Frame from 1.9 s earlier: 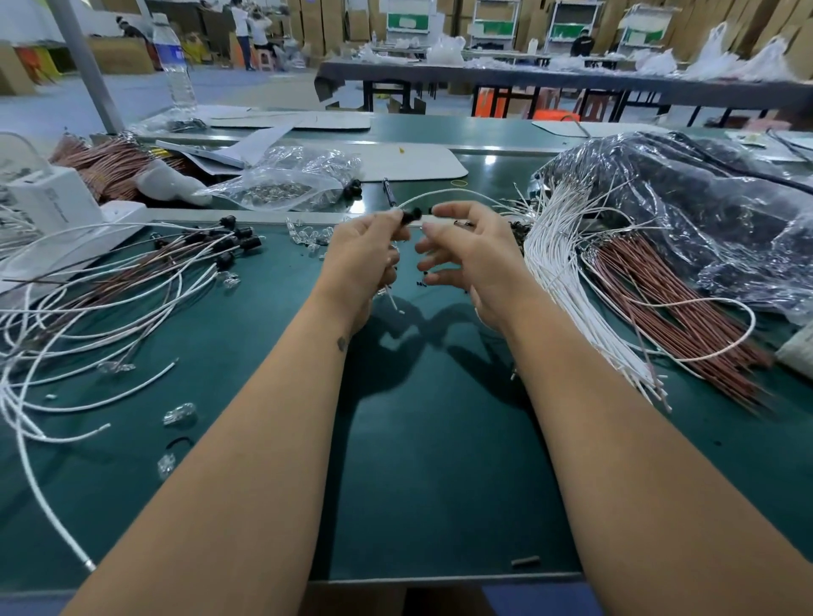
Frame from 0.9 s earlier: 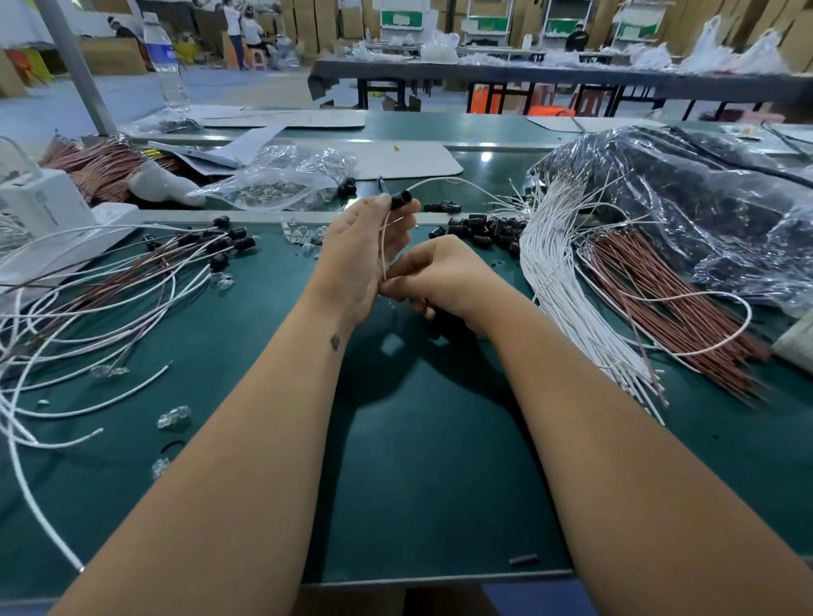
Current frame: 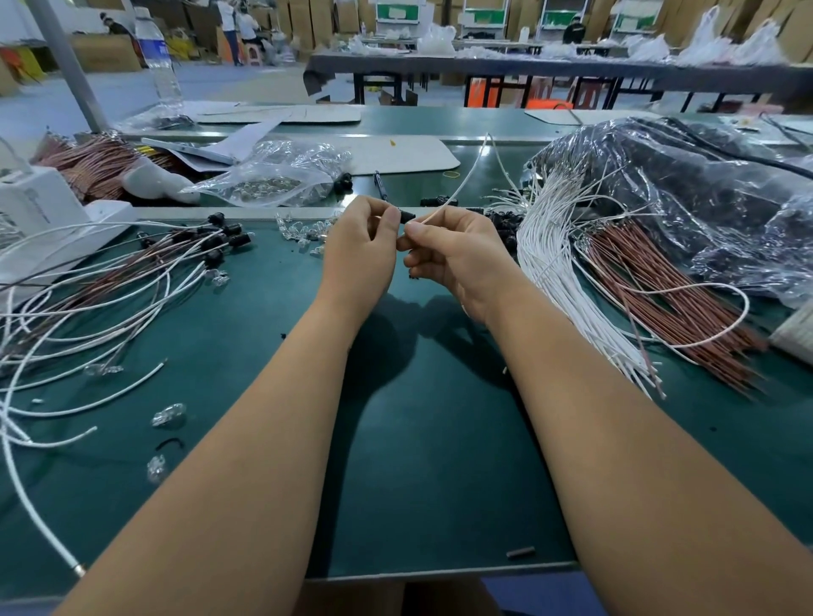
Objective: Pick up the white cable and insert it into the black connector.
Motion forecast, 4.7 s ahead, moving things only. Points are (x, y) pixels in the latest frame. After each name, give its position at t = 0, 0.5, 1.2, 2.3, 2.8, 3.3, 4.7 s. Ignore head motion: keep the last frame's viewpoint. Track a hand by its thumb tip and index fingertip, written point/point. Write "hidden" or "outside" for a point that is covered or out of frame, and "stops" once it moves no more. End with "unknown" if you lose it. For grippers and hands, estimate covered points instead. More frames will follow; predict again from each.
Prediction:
black connector: (405, 217) (396, 216) (407, 209) (418, 214) (425, 221) (417, 239) (455, 223)
white cable: (467, 175) (497, 176) (499, 186) (496, 178) (492, 184) (472, 206) (385, 234)
left hand: (390, 207)/(394, 217) (379, 210)/(390, 219) (392, 215)/(406, 212) (408, 230)/(411, 215) (417, 233)/(417, 225) (374, 244)/(383, 242) (347, 240)/(349, 223)
right hand: (406, 231)/(410, 236) (429, 214)/(433, 218) (429, 207)/(435, 210) (445, 193)/(418, 197) (433, 212)/(417, 212) (419, 233)/(421, 237) (464, 212)/(463, 219)

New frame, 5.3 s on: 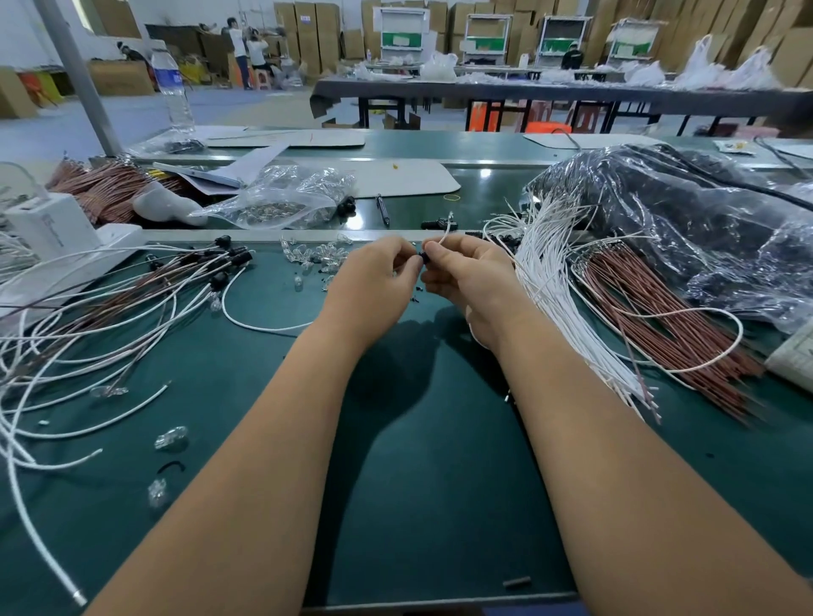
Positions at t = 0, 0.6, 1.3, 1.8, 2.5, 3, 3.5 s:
black connector: (423, 255) (421, 273) (398, 252) (408, 255) (411, 259) stops
white cable: (273, 330) (257, 329) (252, 337) (258, 346) stops
left hand: (413, 256)/(415, 261) (406, 272)/(408, 277) (385, 252)/(389, 255) (388, 255)/(390, 256) (389, 254)/(393, 254) (396, 261)/(398, 262) (398, 255)/(401, 260)
right hand: (425, 248)/(426, 251) (451, 233)/(448, 238) (438, 245)/(429, 240) (440, 248)/(429, 247) (438, 253)/(434, 253) stops

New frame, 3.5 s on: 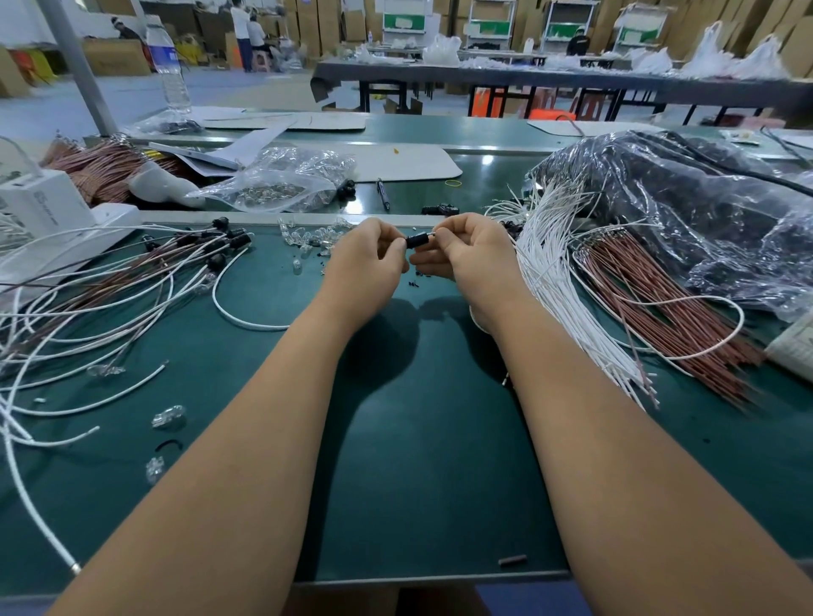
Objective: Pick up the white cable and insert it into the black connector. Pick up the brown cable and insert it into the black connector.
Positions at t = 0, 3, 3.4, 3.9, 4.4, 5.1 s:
black connector: (417, 240) (440, 269) (440, 269) (434, 254) (385, 200) (404, 214)
white cable: (254, 325) (230, 367) (231, 367) (228, 371) (242, 386) (242, 380)
brown cable: hidden hidden hidden (521, 174) (429, 213) (489, 213)
left hand: (398, 238)/(401, 244) (430, 264)/(431, 266) (431, 265)/(433, 266) (424, 249)/(423, 256) (374, 209)/(374, 207) (388, 220)/(388, 224)
right hand: (441, 233)/(434, 235) (594, 268)/(584, 264) (570, 235)/(565, 243) (534, 176)/(532, 179) (471, 205)/(476, 202) (416, 222)/(420, 221)

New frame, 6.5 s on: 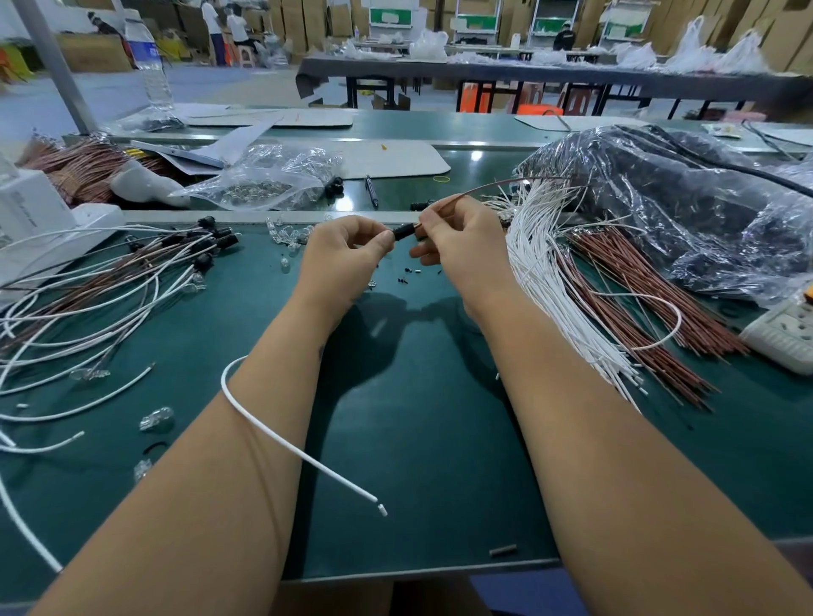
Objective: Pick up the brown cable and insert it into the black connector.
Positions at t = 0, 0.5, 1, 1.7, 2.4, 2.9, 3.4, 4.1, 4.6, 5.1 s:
black connector: (403, 231) (406, 227) (441, 219) (452, 211) (405, 230) (403, 227) (403, 229) (408, 233) (406, 232) (402, 228)
white cable: (225, 378) (226, 377) (205, 354) (157, 404) (206, 366) (197, 366) (199, 370) (198, 369) (199, 372) (191, 378)
brown cable: (498, 183) (495, 210) (486, 205) (397, 230) (375, 239) (276, 302) (278, 299) (277, 301) (275, 303) (261, 309)
left hand: (391, 232)/(394, 236) (391, 231)/(395, 232) (379, 254)/(380, 247) (333, 254)/(313, 271) (385, 237)/(392, 252) (387, 236)/(392, 251) (387, 239)/(392, 256) (392, 241)/(398, 259) (389, 240)/(394, 258) (388, 240)/(393, 248)
right hand: (426, 214)/(424, 220) (416, 207)/(399, 236) (445, 206)/(441, 217) (454, 201)/(449, 209) (438, 198)/(429, 227) (424, 216)/(422, 224) (439, 207)/(426, 231) (426, 228)/(421, 230) (426, 228)/(419, 236) (411, 233)/(415, 238)

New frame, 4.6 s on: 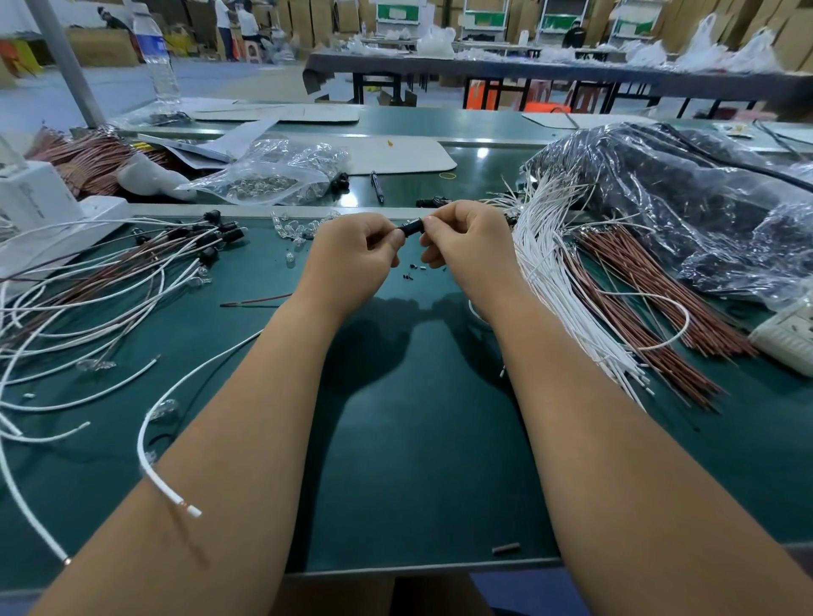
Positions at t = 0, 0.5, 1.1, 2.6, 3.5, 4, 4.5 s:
black connector: (412, 227) (407, 224) (362, 211) (406, 244) (404, 242) (453, 202) hidden
white cable: (203, 365) (196, 370) (189, 391) (191, 375) (212, 374) (147, 363) outside
brown cable: (280, 297) (266, 303) (241, 319) (243, 311) (264, 311) (392, 230) hidden
left hand: (394, 235)/(400, 253) (394, 235)/(398, 244) (353, 225)/(363, 233) (396, 245)/(399, 264) (398, 245)/(398, 261) (365, 242)/(377, 269) (138, 233)/(110, 190)
right hand: (431, 224)/(424, 232) (417, 229)/(421, 234) (364, 288)/(355, 271) (420, 231)/(419, 238) (412, 236)/(416, 237) (468, 190)/(475, 187) (431, 225)/(418, 222)

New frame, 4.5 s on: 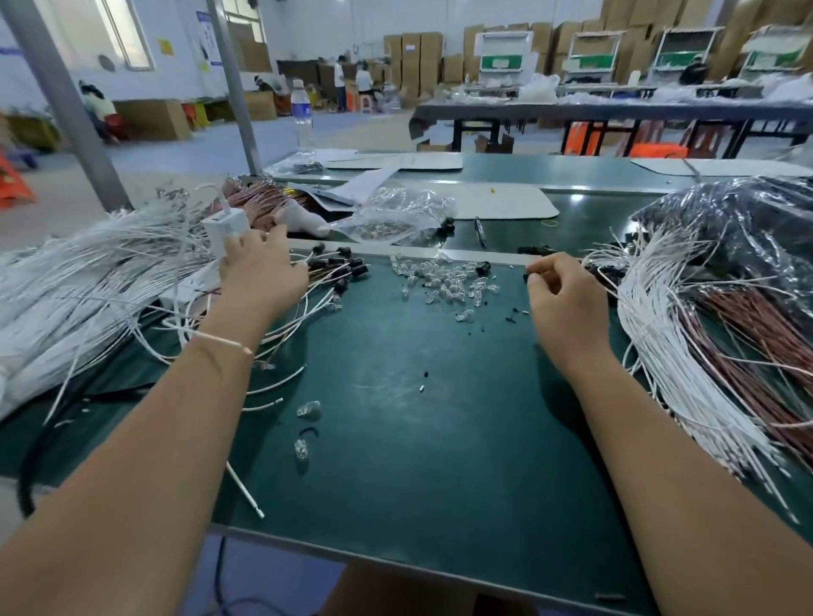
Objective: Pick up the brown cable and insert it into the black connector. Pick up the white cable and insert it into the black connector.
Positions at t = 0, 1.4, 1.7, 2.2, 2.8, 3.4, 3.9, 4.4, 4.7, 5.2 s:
white cable: (178, 325) (245, 330) stops
white cable: hidden (464, 239) (459, 233) (598, 273) (599, 273) (540, 224) (585, 215) (573, 224) (584, 216) (588, 221)
black connector: hidden hidden hidden hidden hidden hidden hidden (533, 275) (527, 274) (509, 273)
left hand: (296, 266)/(281, 231) (480, 257)/(499, 257) (469, 249)/(487, 254) (587, 300)/(599, 317) (574, 308)/(582, 304) (502, 250)/(517, 259) (472, 245)/(496, 245) (469, 263)/(492, 268) (507, 277)/(523, 268) (501, 284)/(510, 270)
right hand: (537, 275)/(525, 271) (514, 300)/(508, 294) (520, 301)/(512, 314) (644, 234)/(625, 217) (612, 234)/(589, 223) (520, 284)/(513, 303) (520, 272)/(520, 283) (546, 280)/(548, 302) (531, 271)/(527, 269) (538, 261)/(537, 263)

